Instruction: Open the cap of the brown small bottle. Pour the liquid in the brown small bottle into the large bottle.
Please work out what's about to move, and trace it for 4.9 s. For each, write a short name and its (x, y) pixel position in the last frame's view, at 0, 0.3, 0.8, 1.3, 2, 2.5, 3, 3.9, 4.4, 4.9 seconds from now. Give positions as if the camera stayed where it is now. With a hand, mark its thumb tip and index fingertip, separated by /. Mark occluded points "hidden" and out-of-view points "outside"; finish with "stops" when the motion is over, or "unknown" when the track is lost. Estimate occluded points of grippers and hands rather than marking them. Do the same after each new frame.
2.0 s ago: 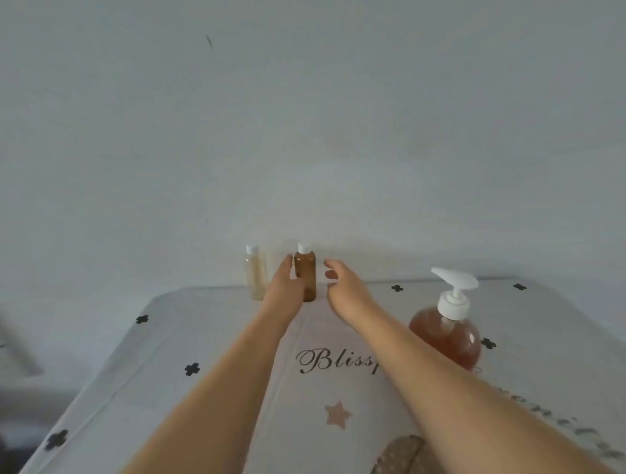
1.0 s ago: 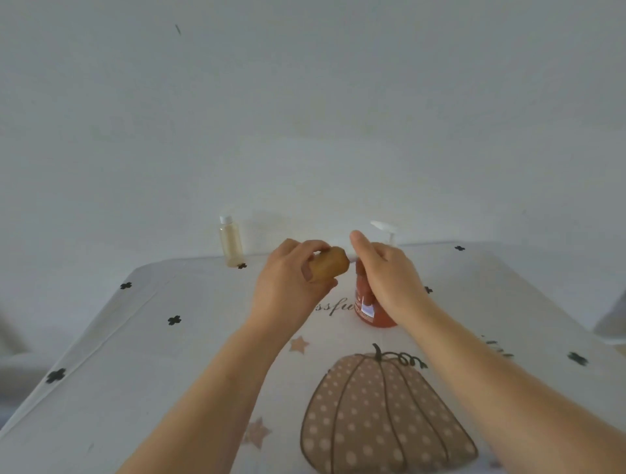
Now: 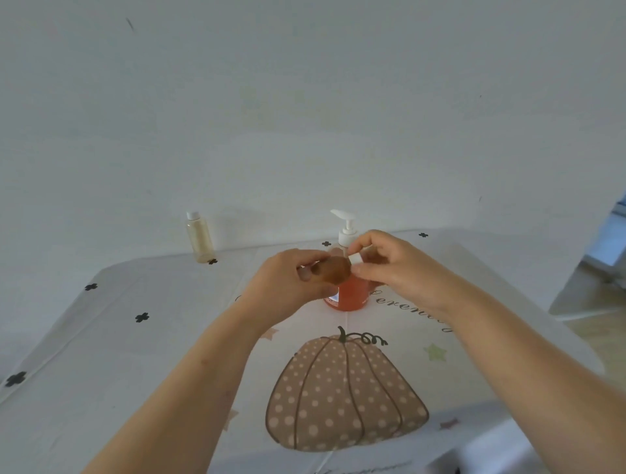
small brown bottle: (331, 270) (336, 273) (313, 261) (310, 247) (308, 235) (304, 234) (298, 235) stops
small white bottle cap: (355, 260) (359, 262) (404, 287) (395, 297) stops
left hand: (337, 287)/(342, 263) (343, 285)/(348, 264) (323, 272)/(318, 252) (321, 257)/(317, 241) (316, 245)/(305, 217) (308, 251)/(305, 222) (304, 250)/(301, 216) (299, 251)/(295, 225) (298, 256)/(294, 231) (299, 254)/(294, 232)
right hand: (349, 265)/(347, 262) (353, 256)/(353, 267) (397, 292)/(390, 284) (358, 207)/(354, 197) (343, 218)/(330, 208) (329, 180)/(333, 192) (334, 209)/(329, 214) (328, 191)/(328, 210) (337, 213)/(334, 222) (336, 210)/(332, 221)

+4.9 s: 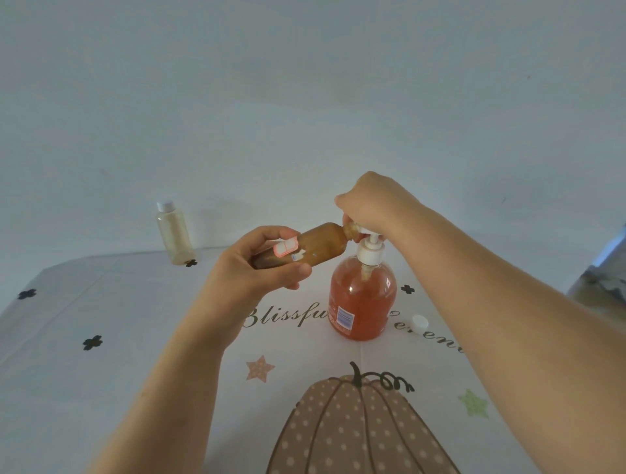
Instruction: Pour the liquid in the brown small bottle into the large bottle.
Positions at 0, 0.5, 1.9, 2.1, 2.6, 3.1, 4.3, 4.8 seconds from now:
right hand: (352, 210)/(345, 223) (348, 210)/(341, 222) (331, 203)/(341, 227) (333, 199)/(343, 224) (336, 201)/(343, 222) (337, 194)/(345, 214) (340, 203)/(341, 222) (339, 199)/(343, 216)

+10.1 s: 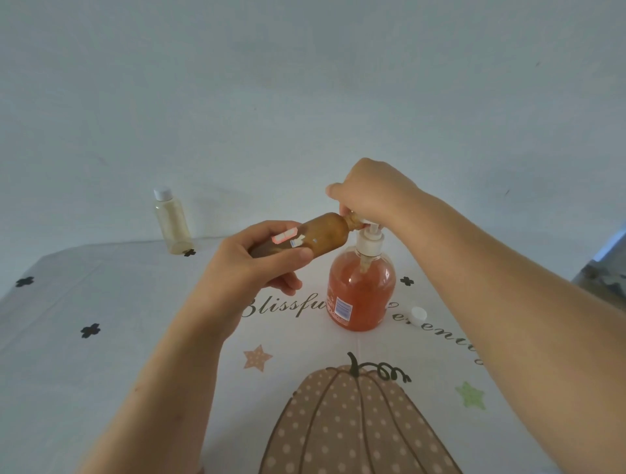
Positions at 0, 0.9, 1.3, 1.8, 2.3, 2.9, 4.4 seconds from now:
left hand: (309, 256)/(308, 234) (313, 261)/(308, 233) (317, 271)/(311, 240) (311, 260)/(309, 235) stops
right hand: (339, 189)/(342, 208) (340, 190)/(342, 207) (339, 199)/(342, 214) (340, 192)/(343, 208) (339, 197)/(341, 214) (341, 202)/(343, 218) (339, 190)/(343, 211)

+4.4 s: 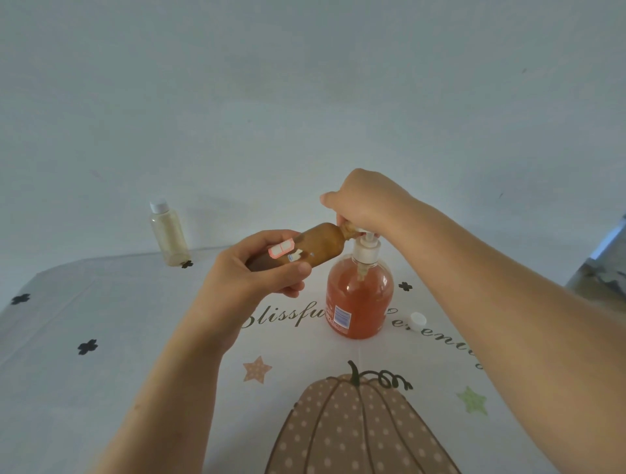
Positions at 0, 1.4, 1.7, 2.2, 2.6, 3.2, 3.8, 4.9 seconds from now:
left hand: (308, 271)/(306, 242) (309, 278)/(306, 247) (307, 273)/(305, 243) (306, 279)/(305, 247) (312, 273)/(305, 243) (311, 275)/(306, 245) stops

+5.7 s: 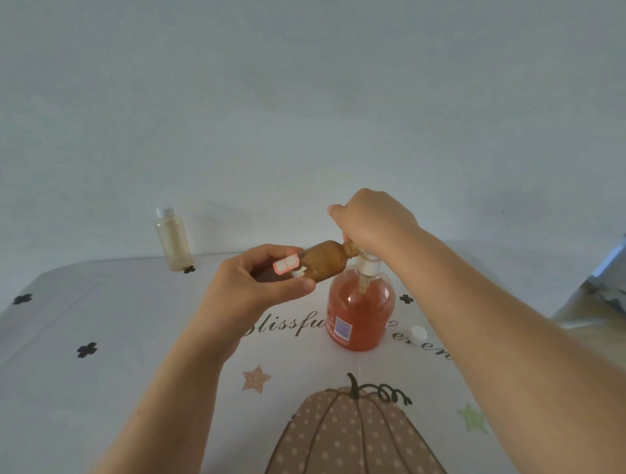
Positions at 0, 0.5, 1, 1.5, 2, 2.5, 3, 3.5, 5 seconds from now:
right hand: (342, 207)/(347, 234) (339, 202)/(347, 228) (337, 202)/(346, 230) (340, 201)/(347, 227) (336, 199)/(347, 227) (337, 211)/(346, 237) (338, 202)/(346, 229) (339, 225)/(344, 239) (332, 208)/(342, 234)

